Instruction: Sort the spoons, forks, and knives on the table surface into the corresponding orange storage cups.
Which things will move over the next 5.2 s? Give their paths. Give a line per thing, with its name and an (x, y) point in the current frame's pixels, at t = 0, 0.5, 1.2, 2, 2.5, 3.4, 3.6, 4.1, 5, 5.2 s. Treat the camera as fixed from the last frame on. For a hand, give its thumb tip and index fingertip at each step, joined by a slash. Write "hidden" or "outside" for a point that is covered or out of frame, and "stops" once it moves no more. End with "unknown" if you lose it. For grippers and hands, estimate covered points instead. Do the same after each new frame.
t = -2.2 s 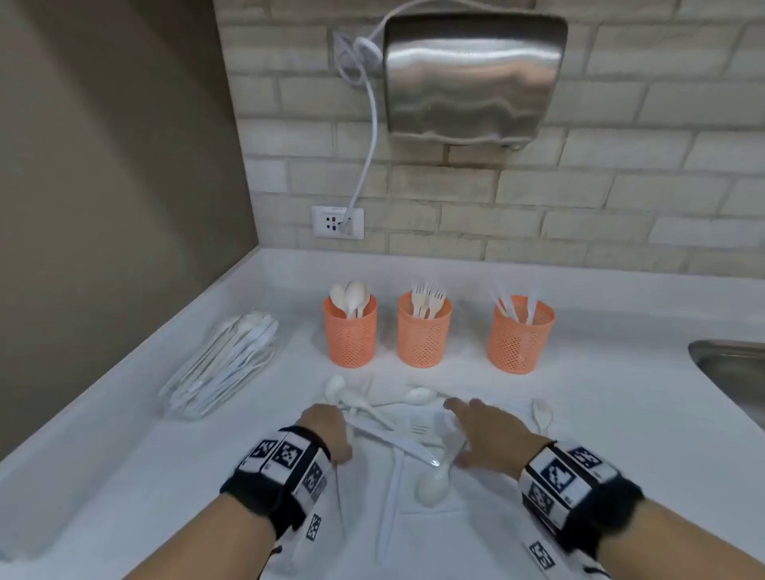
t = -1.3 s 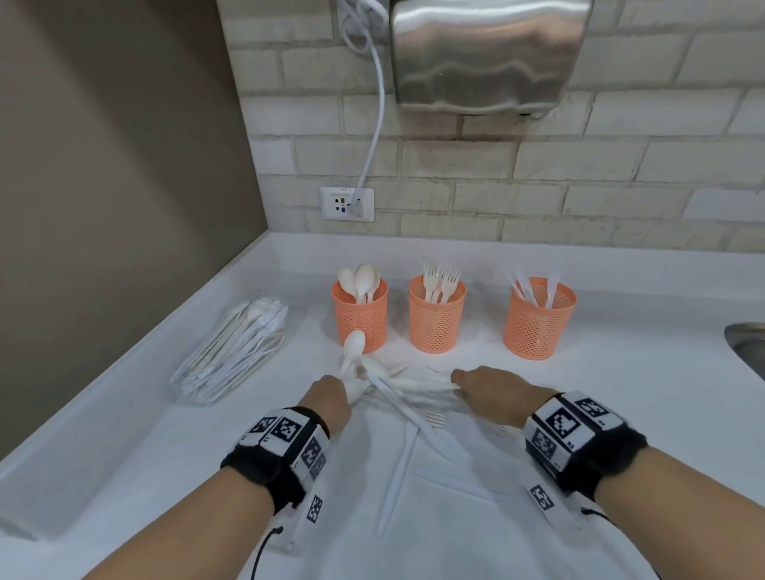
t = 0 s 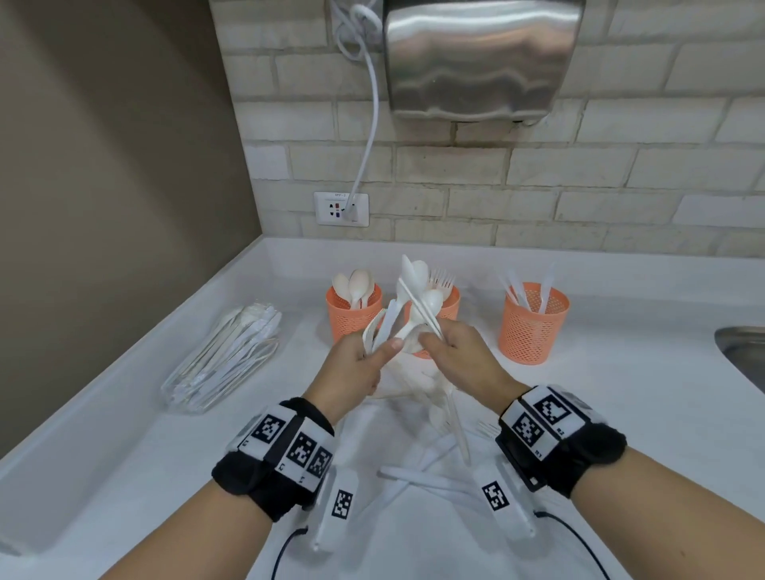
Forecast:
bunch of white plastic spoons: (406, 311) (401, 305) (360, 332) (358, 334) (370, 319) (393, 338) (380, 336) (373, 324) (346, 309) (357, 315)
bunch of white plastic knives: (421, 478) (421, 478) (424, 474) (432, 343) (435, 336) (405, 352) (403, 366) (416, 347) (433, 355) (427, 353)
white plastic fork: hidden hidden hidden hidden hidden (377, 335) (359, 329) (358, 323) (329, 317) (340, 321)
left hand: (401, 336)/(393, 358) (396, 338)/(392, 340) (375, 324)/(374, 338) (384, 335)/(375, 343) (397, 311)/(394, 319) (411, 328)/(414, 335) (410, 310)/(410, 323) (400, 308)/(397, 314) (369, 293)/(370, 284) (381, 302)/(386, 291)
right hand: (424, 335)/(424, 351) (409, 307)/(409, 328) (431, 480)/(404, 434) (435, 357)/(425, 360) (450, 324)/(433, 340) (412, 323)/(388, 316) (409, 346)/(382, 350) (416, 331)/(401, 316) (423, 374)/(423, 380) (408, 360)/(401, 373)

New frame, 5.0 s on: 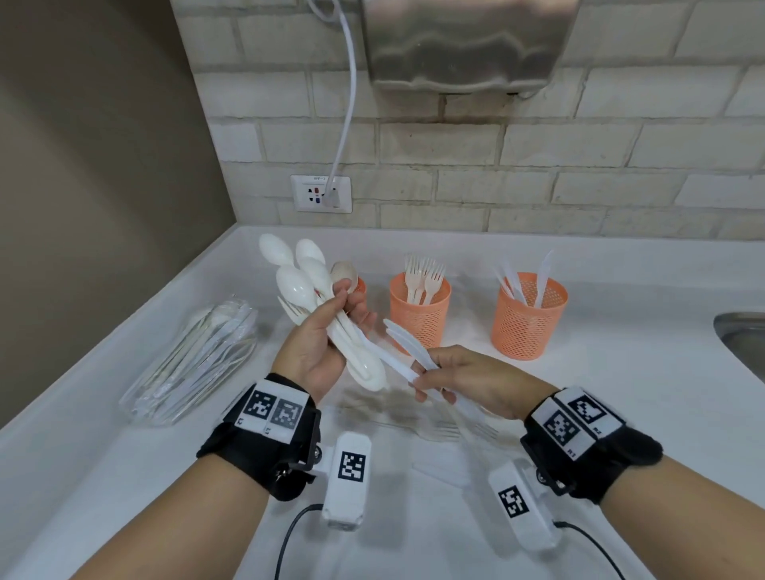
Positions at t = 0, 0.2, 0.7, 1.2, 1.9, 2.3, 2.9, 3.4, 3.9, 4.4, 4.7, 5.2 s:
bunch of white plastic spoons: (324, 311) (336, 317) (328, 322) (353, 341) (363, 345) (349, 349) (365, 338) (362, 331) (424, 272) (352, 383) (370, 313) (380, 299)
bunch of white plastic knives: (421, 365) (415, 364) (541, 217) (507, 266) (527, 281) stops
white plastic fork: (305, 321) (316, 325) (308, 332) (336, 347) hidden hidden (343, 359) (338, 343) (328, 345) (306, 334) (305, 358) (334, 361)
left hand: (349, 292)/(350, 282) (363, 301)/(368, 291) (342, 298)/(364, 291) (379, 325)/(395, 322) (391, 335)/(410, 325) (377, 337)/(397, 345) (384, 338)/(393, 351) (370, 325)/(393, 336) (354, 321)/(367, 336) (330, 310)/(344, 318) (317, 308)/(337, 312) (362, 321)/(379, 350)
right hand: (410, 381)/(410, 388) (393, 366)/(387, 381) (534, 227)/(524, 222) (502, 273)/(509, 252) (379, 324)/(383, 330) (373, 305)/(375, 297) (349, 313)/(350, 341) (363, 295)/(351, 313) (415, 233)/(408, 251) (349, 377)/(333, 376) (327, 326)/(341, 331) (345, 291)/(346, 304)

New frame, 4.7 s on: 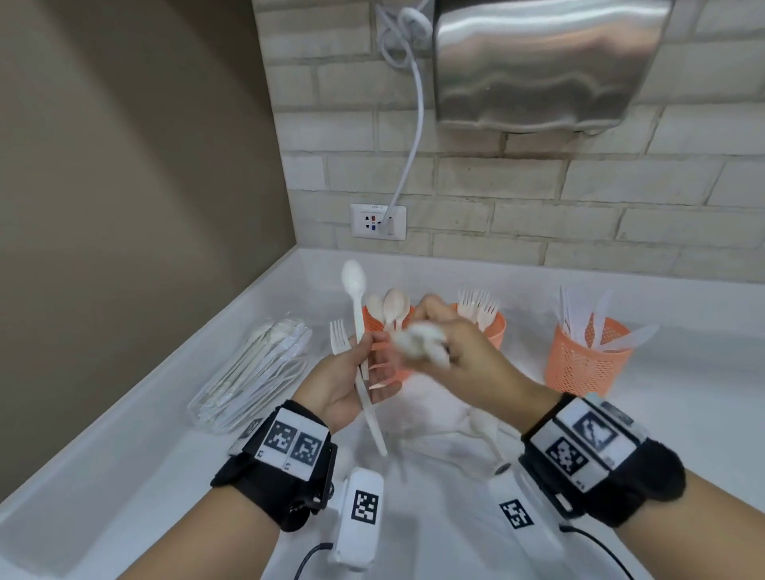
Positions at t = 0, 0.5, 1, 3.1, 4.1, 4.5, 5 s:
bunch of white plastic spoons: (424, 343) (432, 329) (475, 344) (386, 309) stops
white plastic fork: (357, 383) (387, 389) (389, 268) (505, 313) stops
white plastic spoon: hidden hidden hidden hidden (455, 396) (414, 389) (394, 409)
left hand: (372, 334)/(392, 340) (418, 351)/(433, 382) (405, 244)/(403, 268) unknown
right hand: (387, 356)/(402, 361) (402, 321)/(402, 333) (449, 333)/(449, 341) unknown

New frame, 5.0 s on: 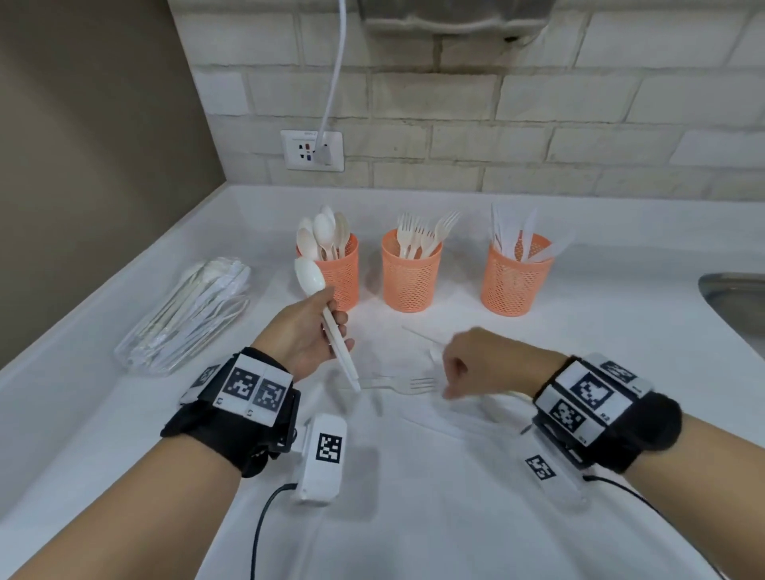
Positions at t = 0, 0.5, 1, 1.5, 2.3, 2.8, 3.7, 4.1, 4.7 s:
white plastic spoon: (327, 321) (337, 329) (360, 338) (299, 326) (347, 328) (386, 326) hidden hidden hidden
pair of white plastic knives: (460, 428) (426, 400) (356, 335) (285, 325) (343, 329) (393, 327) (304, 340) (302, 325) (326, 320)
bunch of white plastic forks and spoons: (468, 362) (468, 362) (468, 362) (468, 362) (478, 378) (520, 366) (334, 347) (333, 337) (355, 336)
left hand: (337, 285)/(334, 306) (348, 292)/(354, 314) (386, 343)/(395, 345) (324, 324)/(326, 325) (370, 336)/(372, 337) (420, 331)/(402, 336) (334, 315)/(333, 329) (336, 312)/(329, 324) (364, 327)/(353, 328)
right hand: (445, 394)/(455, 384) (443, 428)/(458, 425) (367, 317)/(364, 324) (368, 402)/(381, 413) (498, 388)/(510, 390) (540, 377)/(553, 388) (401, 319)/(400, 320) (420, 338)/(416, 328) (490, 357)/(507, 346)

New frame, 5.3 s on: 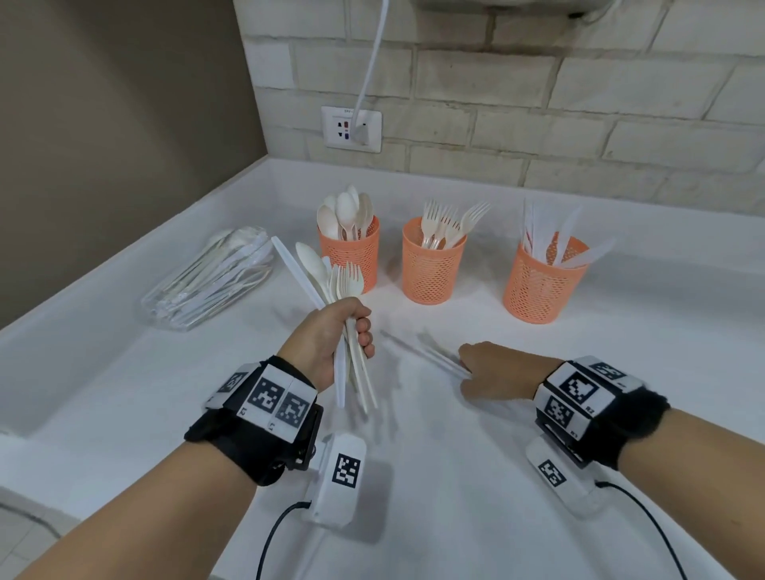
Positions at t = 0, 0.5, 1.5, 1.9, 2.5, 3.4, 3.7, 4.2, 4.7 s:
pair of white plastic knives: (320, 304) (339, 317) (251, 273) (308, 265) (336, 276) (343, 260) (346, 213) (357, 268) (320, 266)
bunch of white plastic forks and spoons: (349, 323) (372, 334) (281, 281) (337, 274) (368, 285) (355, 289) (334, 292) (311, 285) (321, 276)
white plastic spoon: (445, 355) (404, 332) (313, 280) (363, 280) (390, 292) hidden hidden hidden hidden
translucent white plastic knife: (440, 361) (473, 365) (325, 275) (435, 194) (556, 199) (536, 227) hidden hidden hidden
left hand: (366, 315)/(354, 316) (388, 321)/(380, 324) (315, 264)/(313, 265) (365, 257)/(369, 266) (391, 269)/(392, 270) (387, 291)/(374, 281) (366, 301)/(348, 294) (344, 281)/(336, 268) (332, 267)/(345, 262)
right hand: (459, 386)/(469, 375) (466, 372)/(477, 380) (316, 271)/(310, 297) (425, 202)/(421, 218) (532, 192)/(541, 192) (326, 213)/(326, 204) (353, 145)/(359, 152) (392, 276)/(355, 259) (314, 297)/(320, 288)

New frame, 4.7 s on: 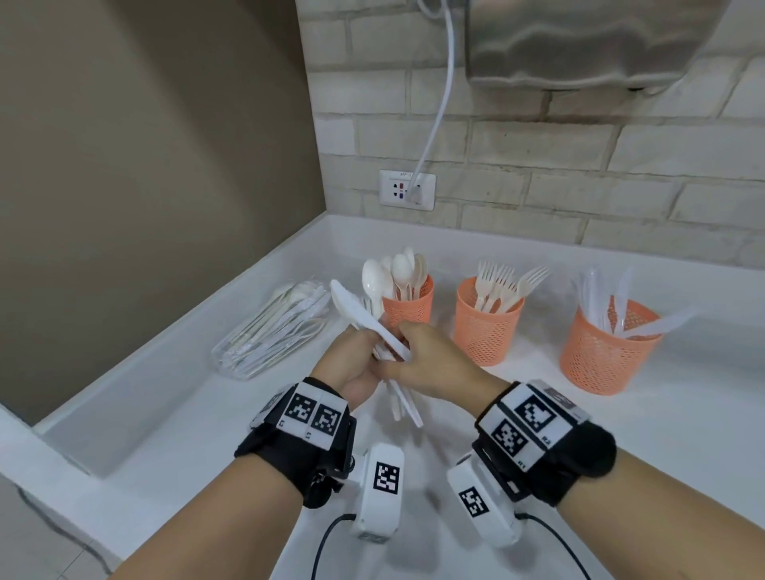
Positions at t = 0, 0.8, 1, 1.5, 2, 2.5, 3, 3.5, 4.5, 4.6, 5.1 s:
pair of white plastic knives: (380, 332) (431, 331) (428, 323) (428, 314) (433, 322) (567, 217) (600, 292) (612, 297) hidden hidden hidden
bunch of white plastic forks and spoons: (380, 341) (399, 330) (407, 330) (408, 328) (408, 337) (429, 334) (431, 331) (433, 343) (407, 342) (404, 341) (415, 345)
white plastic spoon: hidden hidden hidden hidden hidden (441, 312) (445, 330) (449, 347) (459, 337) (447, 337) (430, 338)
left hand: (389, 329)/(403, 326) (405, 309)/(426, 299) (411, 300)/(428, 286) (428, 320)/(420, 297) (426, 305)/(420, 291) (446, 316)/(450, 307) (456, 322)/(464, 315) (457, 334)/(475, 323) (435, 338)/(451, 332) (426, 325)/(444, 328) (445, 332)/(456, 326)
right hand: (373, 361)/(379, 352) (420, 333)/(410, 347) (427, 330)/(418, 347) (412, 352)/(421, 339) (421, 344)/(423, 348) (559, 244)/(555, 234) (591, 271)/(617, 253) (436, 320)/(440, 322) (433, 290)/(419, 312) (439, 281)/(418, 300) (417, 292)/(424, 275)

